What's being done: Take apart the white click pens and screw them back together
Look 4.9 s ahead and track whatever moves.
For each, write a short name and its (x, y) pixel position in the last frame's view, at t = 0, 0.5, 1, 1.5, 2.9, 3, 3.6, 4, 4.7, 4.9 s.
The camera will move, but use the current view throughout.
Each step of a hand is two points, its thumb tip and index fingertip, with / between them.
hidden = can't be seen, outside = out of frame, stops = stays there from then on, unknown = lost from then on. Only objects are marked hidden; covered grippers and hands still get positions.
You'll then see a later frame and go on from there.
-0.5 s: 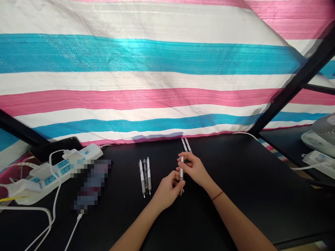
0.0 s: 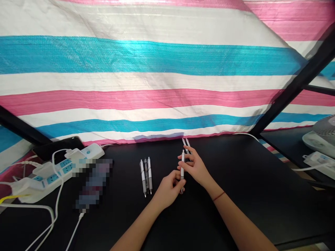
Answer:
white click pen: (182, 170) (173, 162) (167, 157) (194, 148) (191, 146) stops
white click pen: (150, 174) (150, 174) (150, 174) (150, 174) (170, 164) (171, 163) (172, 158) stops
left hand: (185, 180)/(185, 179) (179, 172)/(177, 171) (175, 169)/(173, 163) (171, 168)/(172, 162) (163, 168)/(166, 168) (164, 168)/(166, 172) (159, 163)/(162, 159) stops
right hand: (180, 163)/(183, 148) (180, 161)/(180, 156) (176, 171)/(174, 171) (199, 154)/(197, 158) (184, 156)/(182, 161) (184, 159)/(182, 160) (189, 151)/(190, 159) (190, 151)/(192, 160) (190, 151)/(190, 157) (192, 151)/(191, 155)

